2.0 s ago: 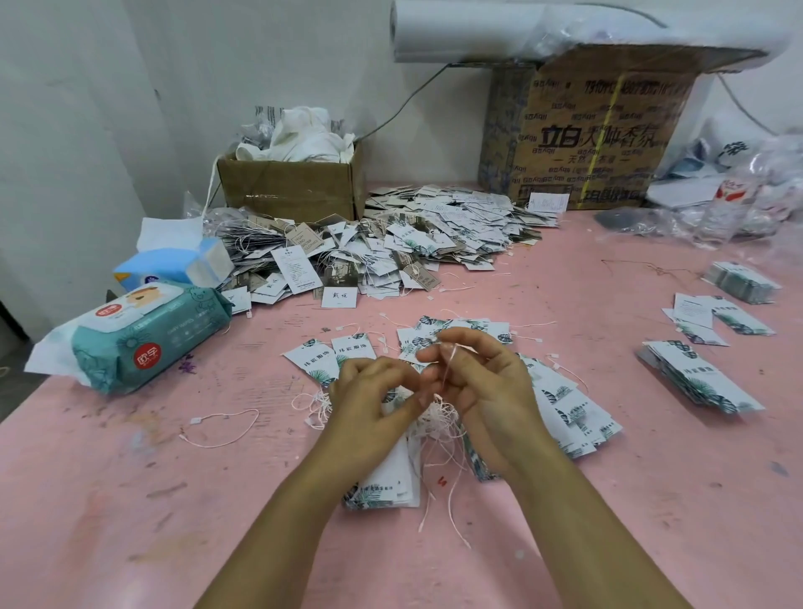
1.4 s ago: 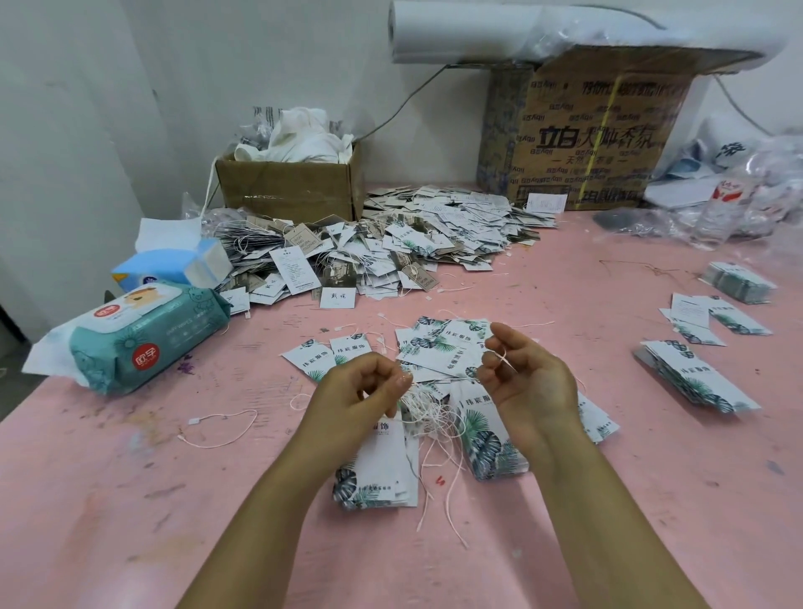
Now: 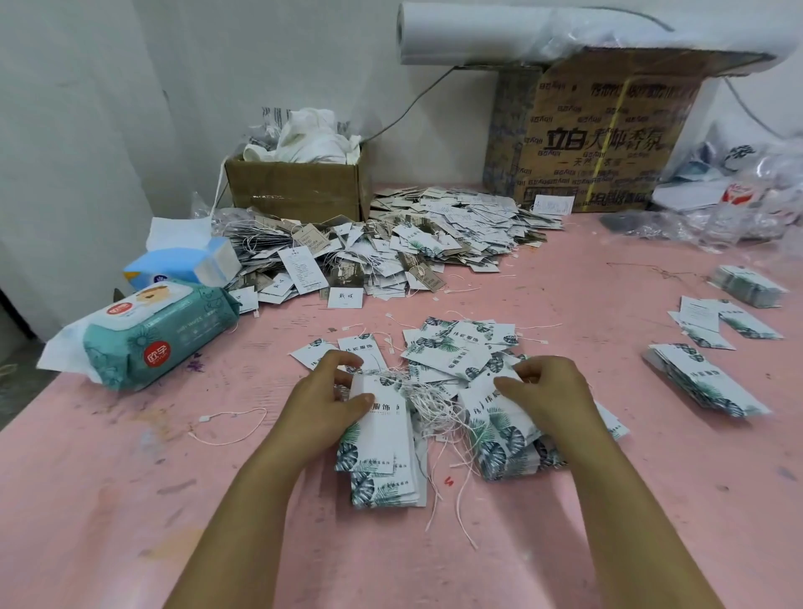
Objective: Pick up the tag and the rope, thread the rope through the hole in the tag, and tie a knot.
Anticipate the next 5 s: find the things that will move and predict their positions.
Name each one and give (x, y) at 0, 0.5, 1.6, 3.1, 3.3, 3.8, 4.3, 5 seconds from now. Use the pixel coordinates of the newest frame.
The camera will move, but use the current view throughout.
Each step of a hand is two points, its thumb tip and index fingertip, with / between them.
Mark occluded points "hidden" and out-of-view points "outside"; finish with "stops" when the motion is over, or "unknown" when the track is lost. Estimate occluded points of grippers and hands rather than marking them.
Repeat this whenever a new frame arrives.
white string (first): hidden hidden (487, 496) (468, 457) (468, 457) (468, 463) (469, 462) (426, 365)
white leaf-print tag (first): (497, 409) (494, 394) (426, 402) (427, 425) (430, 429) (439, 434) (438, 437) (427, 418)
white leaf-print tag (second): (373, 424) (376, 420) (420, 448) (423, 437) (425, 437) hidden hidden (412, 421)
left hand: (372, 391)/(364, 361) (376, 389)/(369, 363) (416, 379)/(395, 359) (442, 381)/(441, 359) (424, 384)/(436, 366) (419, 385)/(424, 384) (409, 373)/(413, 386) (356, 339)/(358, 341)
right hand: (495, 378)/(511, 382) (481, 359)/(499, 381) (419, 384)/(431, 396) (440, 369)/(438, 370) (439, 369)/(436, 371) (430, 377)/(426, 377) (434, 375)/(415, 372) (453, 367)/(444, 348)

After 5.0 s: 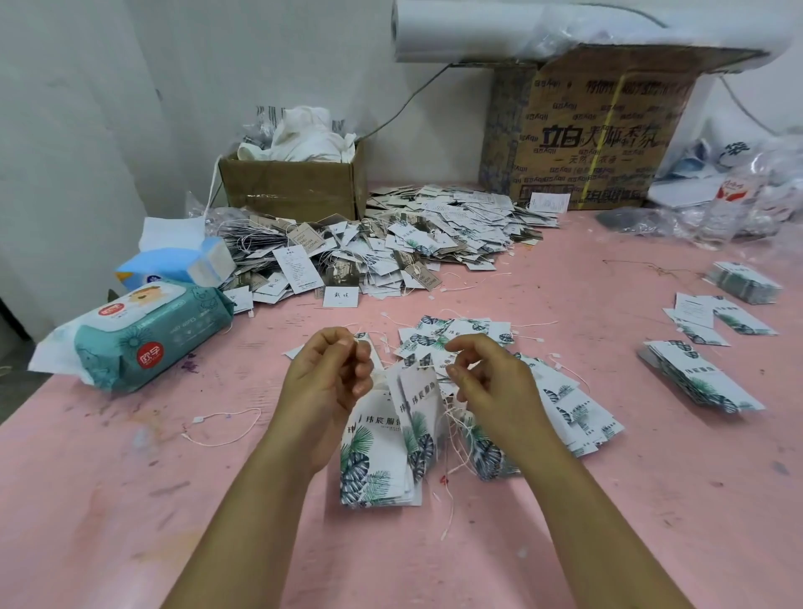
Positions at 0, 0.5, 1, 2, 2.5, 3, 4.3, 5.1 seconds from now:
white string (first): (420, 364) (417, 380) (428, 388) (423, 383) (425, 385) (420, 393) (421, 397) (391, 356)
white leaf-print tag (first): (422, 417) (417, 419) (426, 434) (433, 440) (434, 440) (434, 443) (433, 443) (424, 428)
left hand: (350, 339)/(351, 340) (351, 345)/(355, 332) (412, 370)/(412, 364) (421, 386)/(425, 390) (422, 391)/(425, 394) (416, 400)/(423, 403) (426, 394)/(425, 390) (383, 350)/(385, 348)
right hand: (448, 366)/(439, 346) (469, 360)/(460, 350) (448, 364)/(444, 352) (422, 370)/(422, 376) (422, 374)/(422, 380) (415, 383)/(420, 391) (420, 387)/(416, 392) (401, 411)/(402, 343)

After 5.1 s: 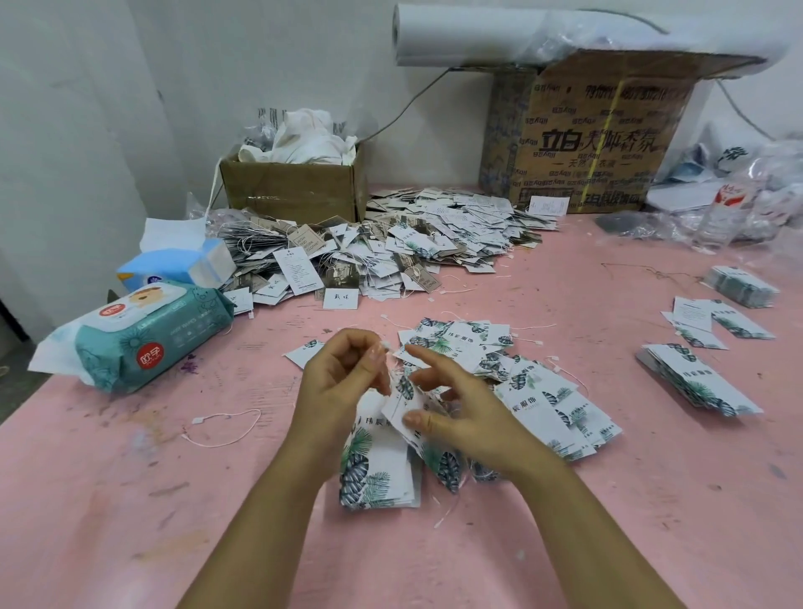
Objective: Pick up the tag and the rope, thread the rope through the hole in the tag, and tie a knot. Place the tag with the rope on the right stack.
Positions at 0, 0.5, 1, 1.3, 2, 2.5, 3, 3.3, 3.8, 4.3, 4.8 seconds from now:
white string (first): (391, 358) (375, 352) hidden hidden hidden hidden hidden hidden hidden hidden hidden
white leaf-print tag (first): (424, 429) (429, 409) (445, 342) stops
white string (second): hidden hidden hidden hidden (424, 433) (414, 399) (411, 393) (418, 386) (426, 383) hidden hidden
left hand: (383, 351)/(385, 350) (353, 344)/(358, 340) (400, 395)/(408, 371) (400, 404)/(414, 376) (389, 401)/(415, 369) (406, 385)/(414, 384) (411, 380)/(413, 378) (406, 369)/(409, 380) (399, 388)/(404, 402) (403, 390)/(391, 391) (385, 408)/(381, 388)
right hand: (400, 413)/(402, 345) (431, 376)/(425, 371) (447, 370)/(464, 333) (446, 377)/(442, 349) (414, 427)/(401, 412) (412, 392)/(408, 387) (412, 391)/(403, 378) (420, 385)/(411, 369) (455, 361)/(447, 366) (516, 333)/(504, 323) (550, 340)/(537, 329)

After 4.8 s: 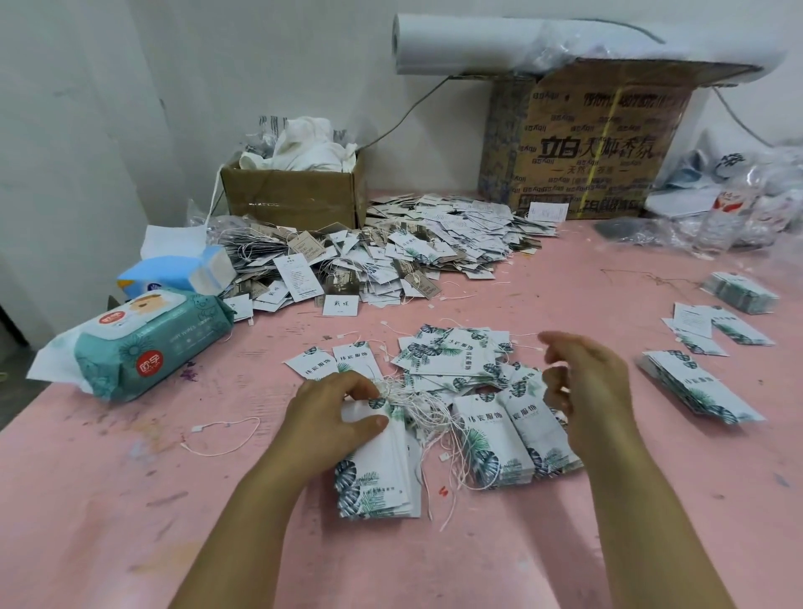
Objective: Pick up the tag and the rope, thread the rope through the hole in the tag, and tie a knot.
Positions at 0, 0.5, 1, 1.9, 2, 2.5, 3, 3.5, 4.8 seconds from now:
white leaf-print tag (third): (492, 434) (491, 438) (492, 430) (490, 419) (492, 422) (498, 423) (489, 376) (421, 412) (455, 431)
white leaf-print tag (fourth): (371, 460) (373, 458) (370, 447) (372, 423) (372, 424) (376, 426) (383, 423) (396, 434) hidden
white leaf-print tag (fifth): hidden hidden hidden hidden hidden hidden (376, 490) (376, 490) (369, 455)
left hand: (385, 417)/(381, 396) (385, 421)/(377, 389) (385, 420)/(373, 382) (381, 394)/(378, 370) (383, 396)/(378, 368) (388, 398)/(383, 369) (389, 383)/(388, 365) (409, 381)/(402, 355) (365, 426)/(364, 388)
right hand: (550, 348)/(537, 337) (472, 414)/(496, 402) (478, 401)/(501, 391) (486, 397)/(518, 409) (486, 401)/(519, 410) (488, 401)/(511, 412) (491, 353)/(500, 364) (418, 385)/(438, 398) (451, 397)/(473, 419)

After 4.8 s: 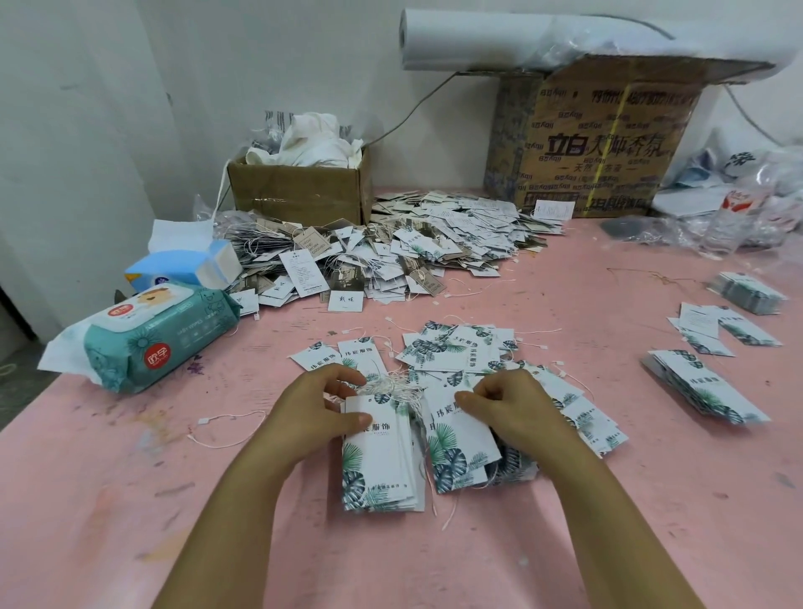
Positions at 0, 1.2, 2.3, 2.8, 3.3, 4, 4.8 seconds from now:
white string (second): hidden hidden hidden hidden (450, 461) (428, 371) (409, 359)
white leaf-print tag (third): (459, 427) (432, 417) (428, 437) (431, 439) (440, 442) (434, 436) (434, 422)
white leaf-print tag (fifth): (374, 450) (433, 478) hidden hidden hidden hidden hidden
left hand: (370, 421)/(369, 383) (412, 387)/(408, 363) (420, 393)/(426, 364) (418, 382)/(435, 369) (420, 397)/(422, 380) (406, 375)/(405, 360) (372, 356)/(363, 337)
right hand: (456, 394)/(478, 415) (429, 389)/(451, 402) (440, 376)/(438, 377) (439, 384)/(434, 386) (428, 390)/(423, 388) (441, 378)/(429, 368) (487, 360)/(485, 371)

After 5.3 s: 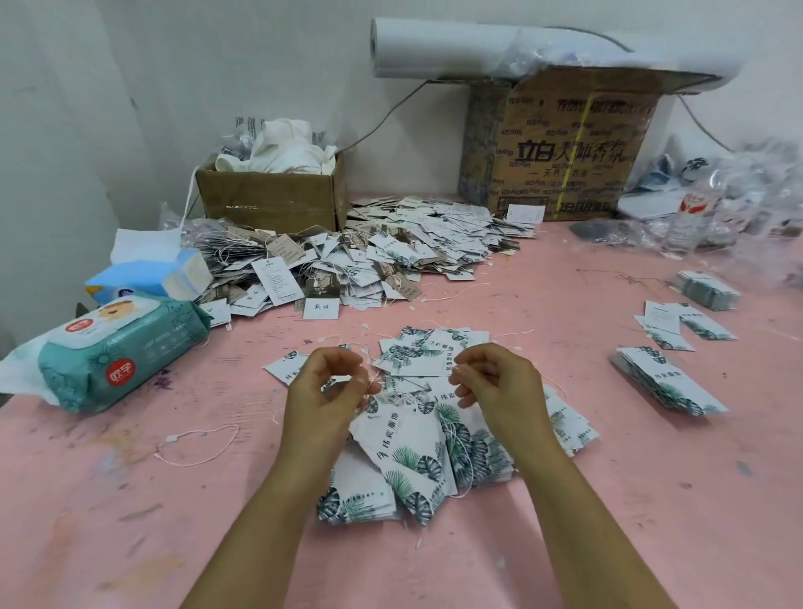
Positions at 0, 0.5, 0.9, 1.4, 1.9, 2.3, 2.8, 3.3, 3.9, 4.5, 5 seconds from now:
white string (second): (408, 387) (398, 388) (398, 388) (401, 393) (402, 391) (401, 392) (401, 398) (400, 403) (402, 394) (352, 384) hidden
white leaf-print tag (third): (404, 455) (413, 461) (413, 461) (416, 463) (415, 456) (414, 461) (415, 460) (412, 462) (414, 462) (404, 433) (444, 346)
left hand: (365, 372)/(363, 363) (398, 390)/(396, 377) (399, 389)/(396, 377) (398, 390)/(408, 385) (398, 390)/(401, 392) (397, 387)/(406, 386) (401, 393)/(404, 395) (402, 407)/(400, 406) (404, 397)/(402, 398) (330, 352)/(333, 350) (370, 411)/(372, 378)
right hand: (457, 369)/(453, 365) (401, 386)/(394, 379) (397, 387)/(394, 385) (399, 387)/(400, 383) (404, 388)/(397, 384) (403, 389)/(398, 381) (401, 396)/(403, 389) (397, 411)/(401, 407) (399, 397)/(395, 383) (410, 408)/(407, 394) (437, 379)/(457, 339)

